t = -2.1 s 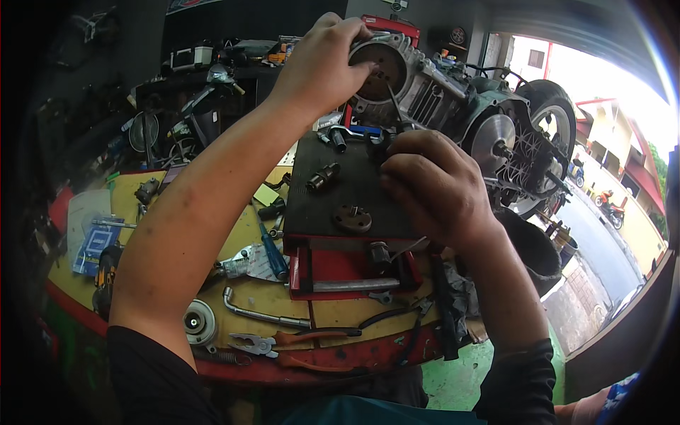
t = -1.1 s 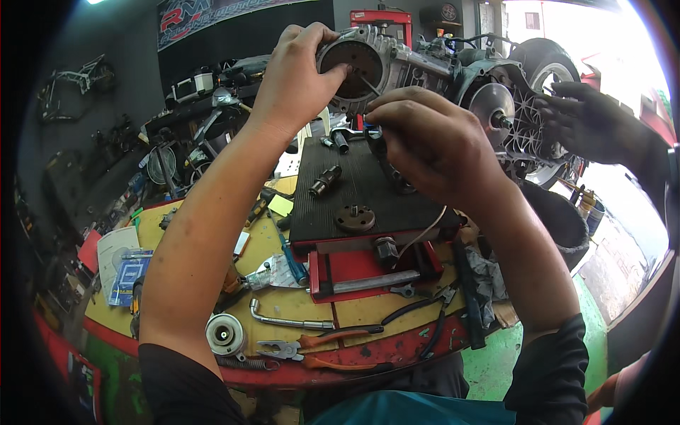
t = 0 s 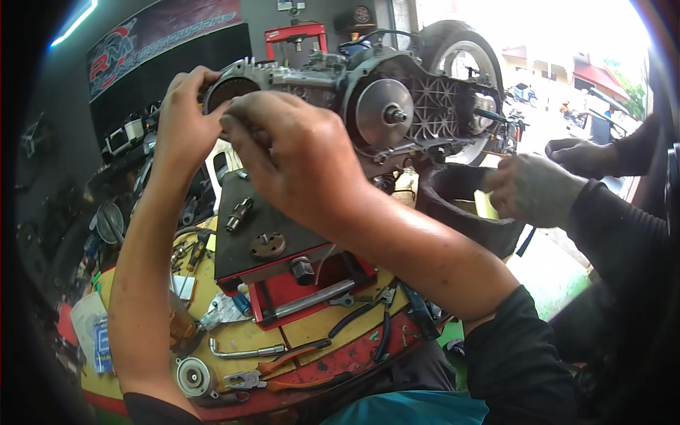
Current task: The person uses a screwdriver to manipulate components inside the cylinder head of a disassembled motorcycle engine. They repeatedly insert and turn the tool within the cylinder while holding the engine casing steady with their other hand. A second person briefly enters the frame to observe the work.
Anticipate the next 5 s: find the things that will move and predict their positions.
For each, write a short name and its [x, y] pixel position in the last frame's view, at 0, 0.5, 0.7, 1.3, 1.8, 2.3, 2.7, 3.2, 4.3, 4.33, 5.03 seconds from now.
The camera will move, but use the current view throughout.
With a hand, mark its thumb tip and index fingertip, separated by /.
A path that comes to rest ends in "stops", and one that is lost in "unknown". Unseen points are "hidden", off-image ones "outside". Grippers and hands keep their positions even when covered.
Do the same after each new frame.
brown toothed cam sprocket: [232, 98] [234, 108] [244, 104] stops
right hand: [236, 129]/[240, 115] [254, 157]/[249, 131] [258, 166]/[249, 139] [261, 186]/[250, 156] [244, 209]/[237, 188] [235, 209]/[236, 190] [246, 210]/[249, 190] [267, 215]/[264, 194] [291, 133]/[272, 124] [291, 132]/[272, 123] [269, 72]/[293, 45]

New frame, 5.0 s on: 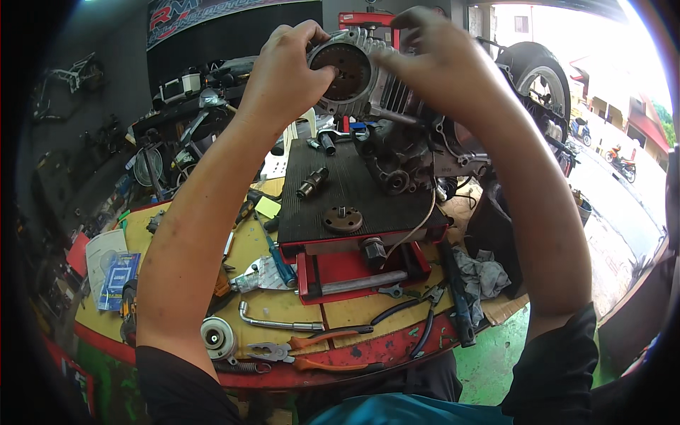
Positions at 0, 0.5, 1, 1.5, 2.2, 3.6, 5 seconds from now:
right hand: [383, 48]/[404, 29] [362, 82]/[367, 34] [358, 82]/[373, 42] [357, 84]/[373, 40] [359, 82]/[375, 45] [365, 75]/[374, 44] [362, 75]/[378, 48]

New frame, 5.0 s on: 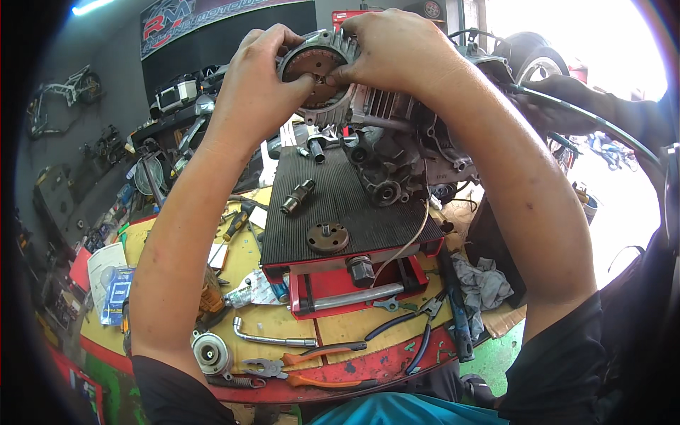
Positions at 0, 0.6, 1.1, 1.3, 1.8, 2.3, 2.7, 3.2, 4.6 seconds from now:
right hand: [344, 77]/[361, 47] [348, 76]/[362, 52] [344, 81]/[363, 50] [343, 82]/[363, 51] [350, 75]/[365, 54] [350, 79]/[365, 54] [352, 67]/[362, 42] [356, 65]/[374, 57] [357, 57]/[368, 45]

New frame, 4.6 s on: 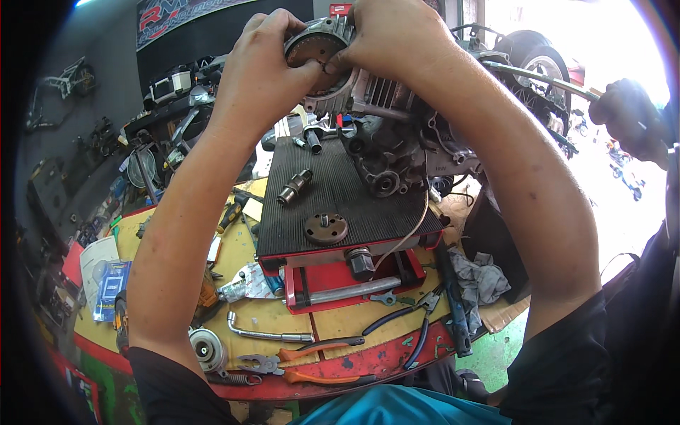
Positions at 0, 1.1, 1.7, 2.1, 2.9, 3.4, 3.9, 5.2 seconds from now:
brown toothed cam sprocket: [319, 63] [317, 61] [317, 60] [309, 65] [309, 68] [308, 68] [305, 67] [320, 65]
left hand: [302, 60]/[294, 30] [321, 80]/[327, 44] [329, 76]/[327, 38] [312, 77]/[314, 42] [308, 74]/[310, 21] [304, 71]/[318, 23] [305, 69]/[314, 23] [311, 68]/[318, 21]
right hand: [360, 46]/[370, 35] [350, 60]/[367, 43] [352, 58]/[369, 44] [352, 61]/[359, 45] [334, 71]/[357, 51] [333, 71]/[358, 50] [371, 52]/[376, 35] [423, 173]/[423, 135]

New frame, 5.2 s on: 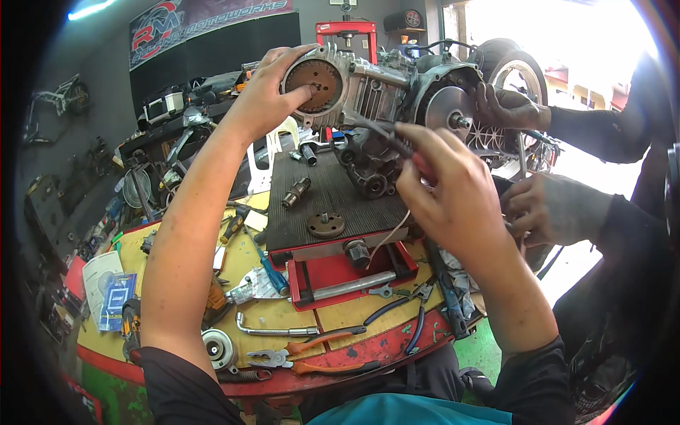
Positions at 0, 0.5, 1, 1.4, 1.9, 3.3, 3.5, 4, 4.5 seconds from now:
screwdriver with black and red handle: [395, 142] [365, 113] [365, 121] [362, 122] [327, 130] [323, 110] [321, 109] [329, 102] [335, 83]
right hand: [404, 171]/[402, 140] [375, 127]/[376, 110] [376, 136]/[383, 122] [368, 140]/[365, 119] [329, 147]/[326, 122] [322, 144]/[329, 118] [322, 145]/[328, 118] [337, 134]/[336, 111] [370, 93]/[364, 86]

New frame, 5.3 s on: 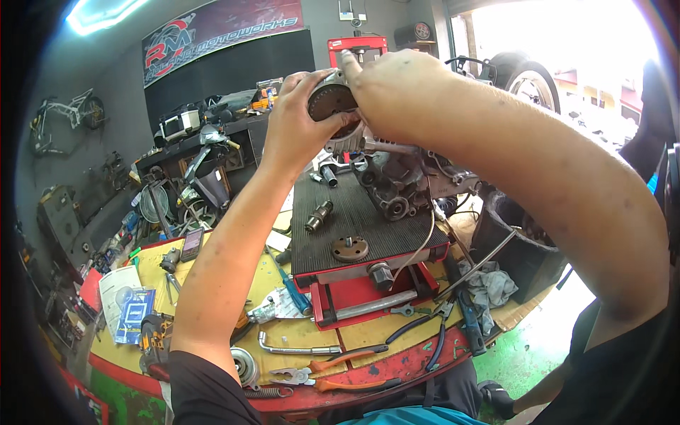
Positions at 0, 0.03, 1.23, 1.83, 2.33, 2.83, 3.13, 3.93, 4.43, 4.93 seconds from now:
screwdriver with black and red handle: [354, 110] [353, 109] [358, 119] [358, 119] [374, 111] [373, 114] [373, 110] [362, 114] stops
left hand: [346, 116]/[328, 73] [348, 116]/[329, 74] [344, 121]/[325, 77] [341, 121]/[327, 75] [337, 114]/[329, 74] [330, 110]/[327, 74] stops
right hand: [381, 113]/[369, 66] [380, 114]/[369, 67] [367, 125]/[377, 80] [370, 126]/[376, 81] [382, 119]/[383, 80] [379, 126]/[393, 101] [377, 121]/[383, 84] [381, 112]/[398, 95] [387, 104]/[395, 91] [401, 112]/[396, 94]

